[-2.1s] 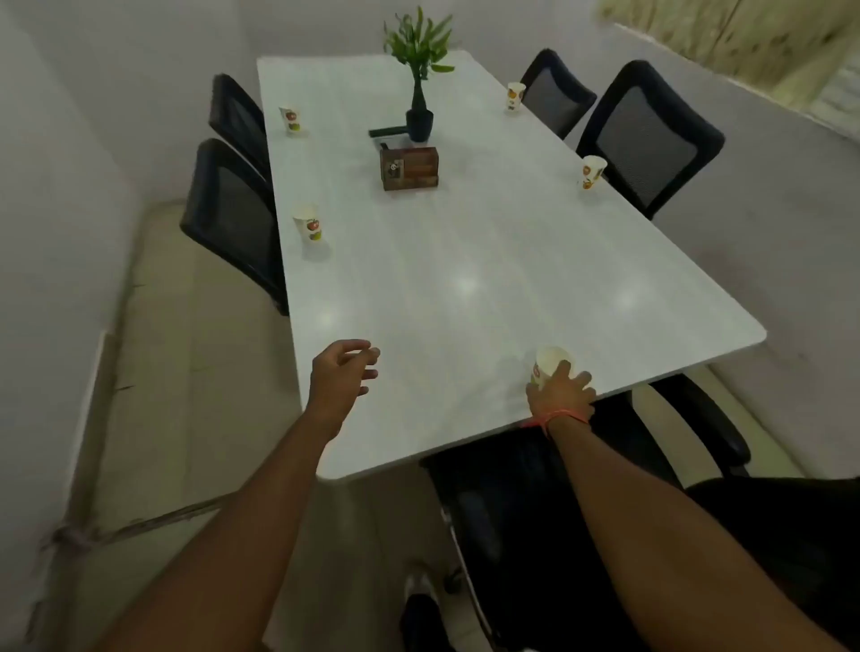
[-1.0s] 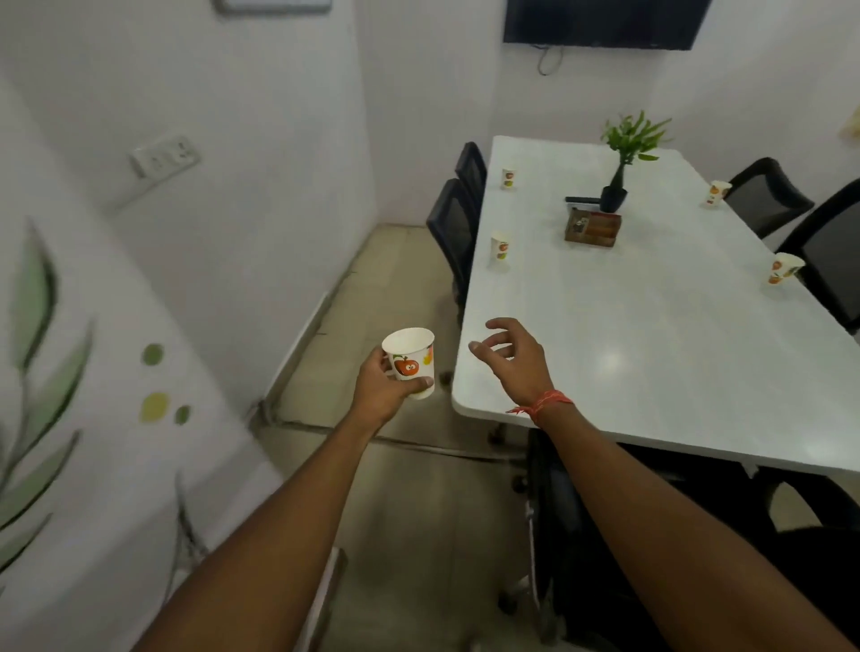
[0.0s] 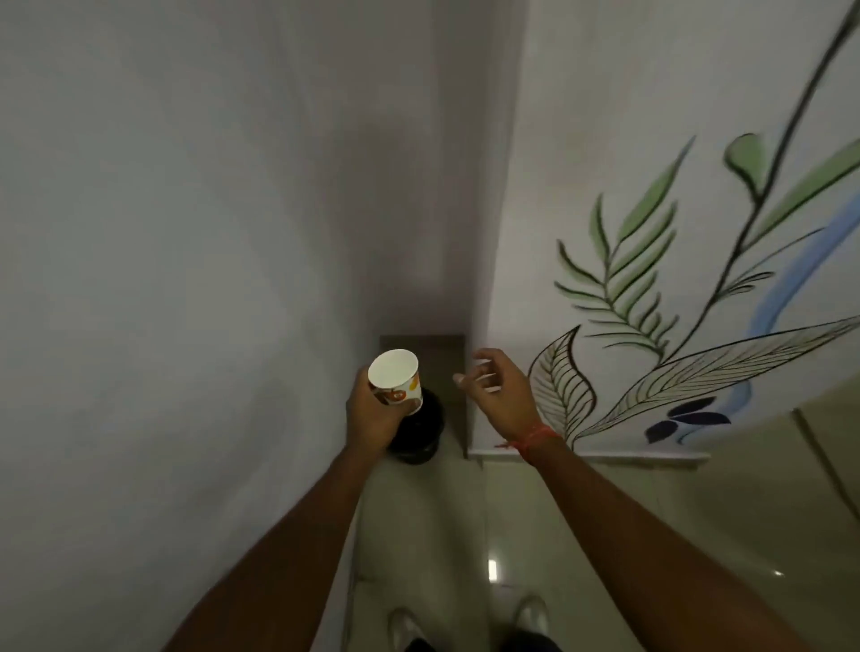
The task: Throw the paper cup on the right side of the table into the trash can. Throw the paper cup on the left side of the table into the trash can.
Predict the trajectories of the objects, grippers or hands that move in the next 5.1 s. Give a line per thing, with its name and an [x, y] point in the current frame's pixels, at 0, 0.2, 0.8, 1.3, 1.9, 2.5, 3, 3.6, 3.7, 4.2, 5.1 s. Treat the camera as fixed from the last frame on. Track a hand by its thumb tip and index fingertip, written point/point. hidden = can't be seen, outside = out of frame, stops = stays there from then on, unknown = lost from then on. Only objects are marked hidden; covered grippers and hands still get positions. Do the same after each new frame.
fruit-print paper cup: [396, 380] [376, 393] hidden hidden hidden hidden hidden hidden hidden hidden hidden
fruit-print paper cup: outside outside outside outside outside outside outside outside outside outside [847, 190]
left hand: [417, 405]/[380, 371] [398, 413]/[367, 386] [404, 394]/[390, 376] [642, 272]/[635, 246] outside outside outside outside outside outside outside/[855, 170]
right hand: [448, 380]/[462, 362] [413, 380]/[422, 368] [426, 370]/[430, 367] [699, 293]/[715, 283] outside outside outside outside outside outside outside

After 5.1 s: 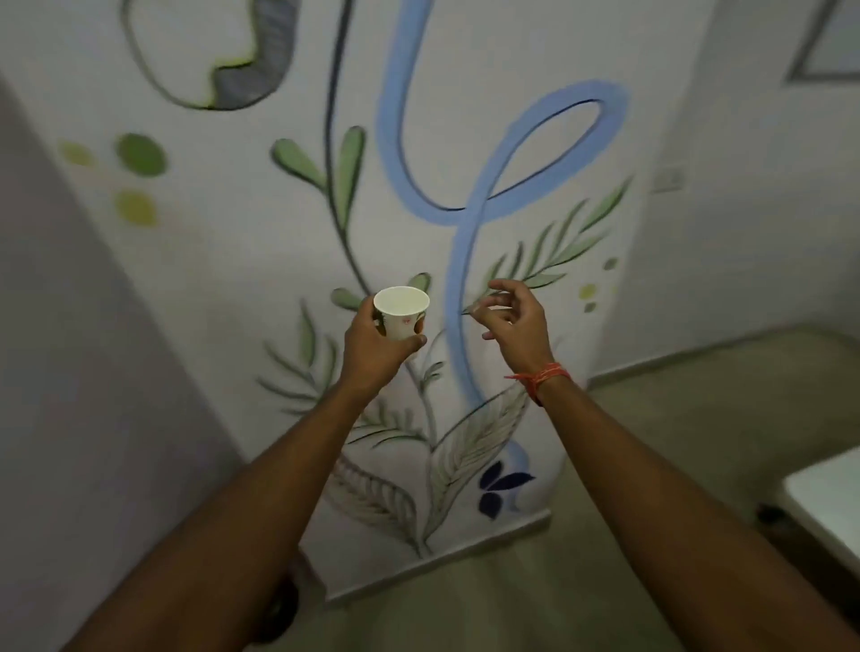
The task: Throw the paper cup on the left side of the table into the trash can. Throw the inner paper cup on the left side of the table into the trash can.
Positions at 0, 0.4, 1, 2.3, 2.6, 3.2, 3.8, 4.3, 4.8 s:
fruit-print paper cup: [402, 313] [102, 475] [178, 526] hidden hidden hidden hidden hidden hidden
left hand: [426, 341]/[395, 303] [124, 496]/[83, 463] [181, 529]/[149, 521] [384, 233]/[377, 208] [679, 198]/[667, 176] outside outside outside outside
right hand: [473, 311]/[486, 292] [160, 457]/[184, 427] [189, 502]/[199, 480] [469, 255]/[503, 227] [799, 231]/[843, 210] outside outside outside outside

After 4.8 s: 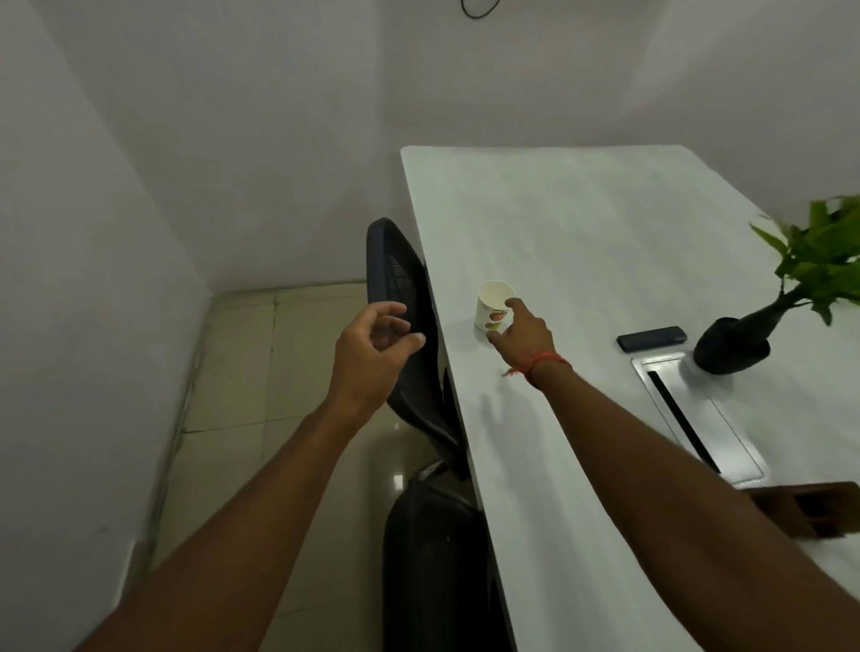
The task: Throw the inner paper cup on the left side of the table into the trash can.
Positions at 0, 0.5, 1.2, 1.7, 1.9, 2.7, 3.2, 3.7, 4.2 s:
fruit-print paper cup: [493, 308] [449, 332] outside hidden hidden hidden hidden hidden hidden
left hand: [420, 336]/[408, 313] [440, 349]/[415, 315] unknown
right hand: [489, 334]/[504, 306] [458, 300]/[469, 324] unknown

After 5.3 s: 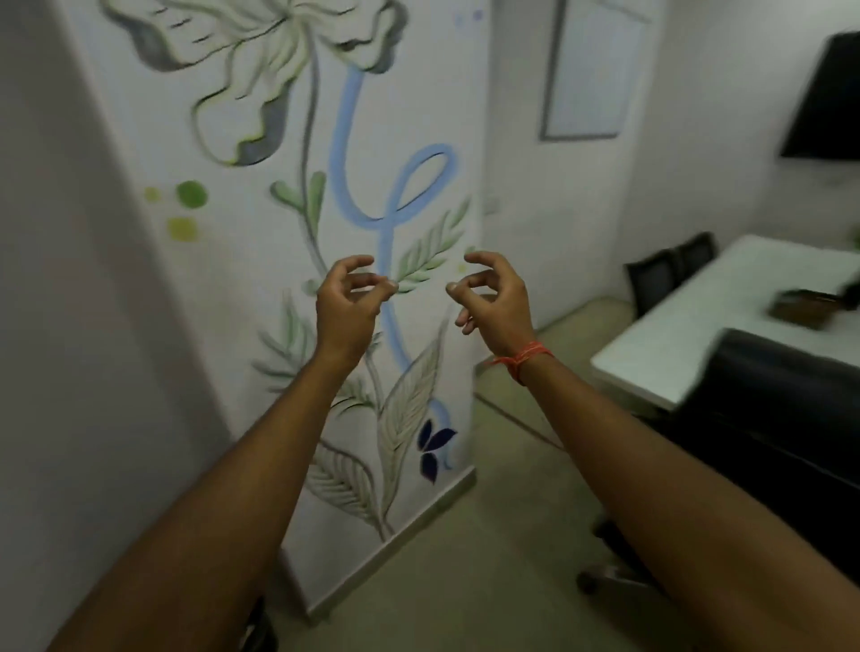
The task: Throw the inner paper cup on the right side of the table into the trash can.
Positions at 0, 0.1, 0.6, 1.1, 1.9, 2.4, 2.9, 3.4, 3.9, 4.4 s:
left hand: [408, 280]/[393, 260] [534, 248]/[517, 227] outside outside outside outside outside outside outside outside
right hand: [467, 284]/[483, 262] [593, 260]/[609, 239] outside outside outside outside outside outside outside outside

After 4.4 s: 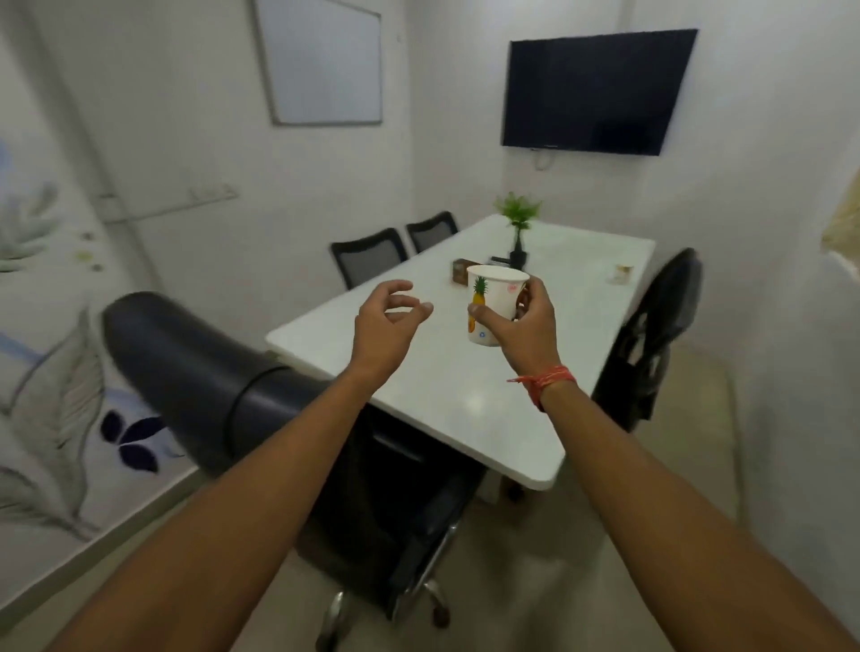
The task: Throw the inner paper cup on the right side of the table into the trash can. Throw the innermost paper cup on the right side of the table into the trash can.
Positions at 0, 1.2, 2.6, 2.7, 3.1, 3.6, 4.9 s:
fruit-print paper cup: [494, 304] outside hidden hidden hidden hidden hidden
left hand: [408, 302]/[394, 288] outside outside outside outside outside [529, 262]/[529, 238]
right hand: [453, 307]/[488, 278] outside outside outside outside outside [627, 306]/[681, 287]

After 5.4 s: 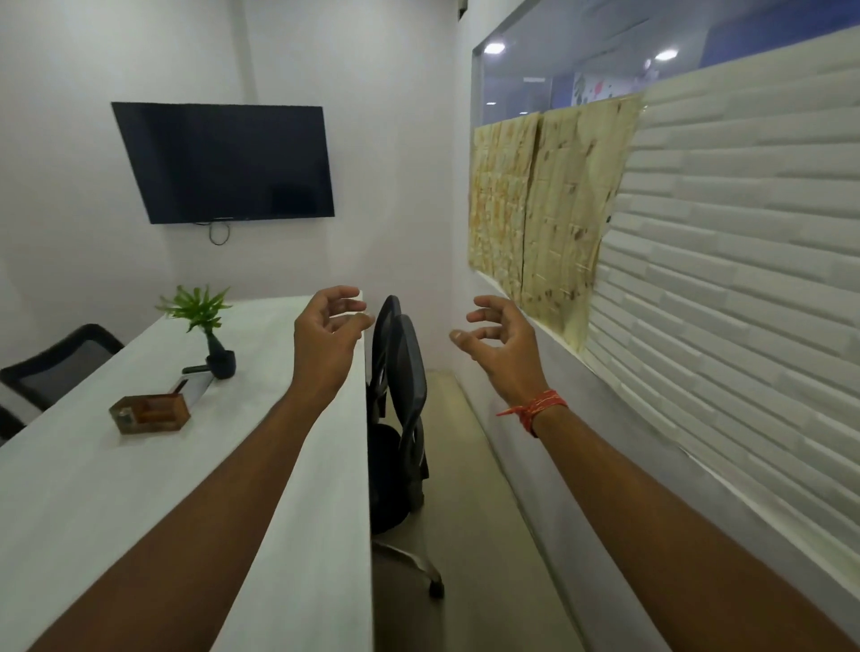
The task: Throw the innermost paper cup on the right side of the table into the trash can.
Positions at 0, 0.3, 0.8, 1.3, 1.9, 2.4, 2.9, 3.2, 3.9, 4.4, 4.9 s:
fruit-print paper cup: [346, 335] [346, 335] [346, 335] [346, 335] [365, 322] [404, 261] [452, 251] [480, 265] [310, 471] hidden hidden
left hand: [371, 311]/[363, 292] [394, 277]/[388, 264] [357, 275]/[352, 268] [355, 311]/[352, 308] [364, 310]/[363, 314] [361, 248]/[355, 252] [375, 255]/[367, 256] [390, 268]/[383, 269] outside unknown
right hand: [454, 324]/[474, 299] [451, 274]/[462, 261] [395, 266]/[401, 259] [377, 294]/[380, 291] [375, 304]/[377, 296] [399, 260]/[407, 253] [444, 252]/[455, 244] [471, 273]/[485, 259] [267, 563]/[306, 481] unknown

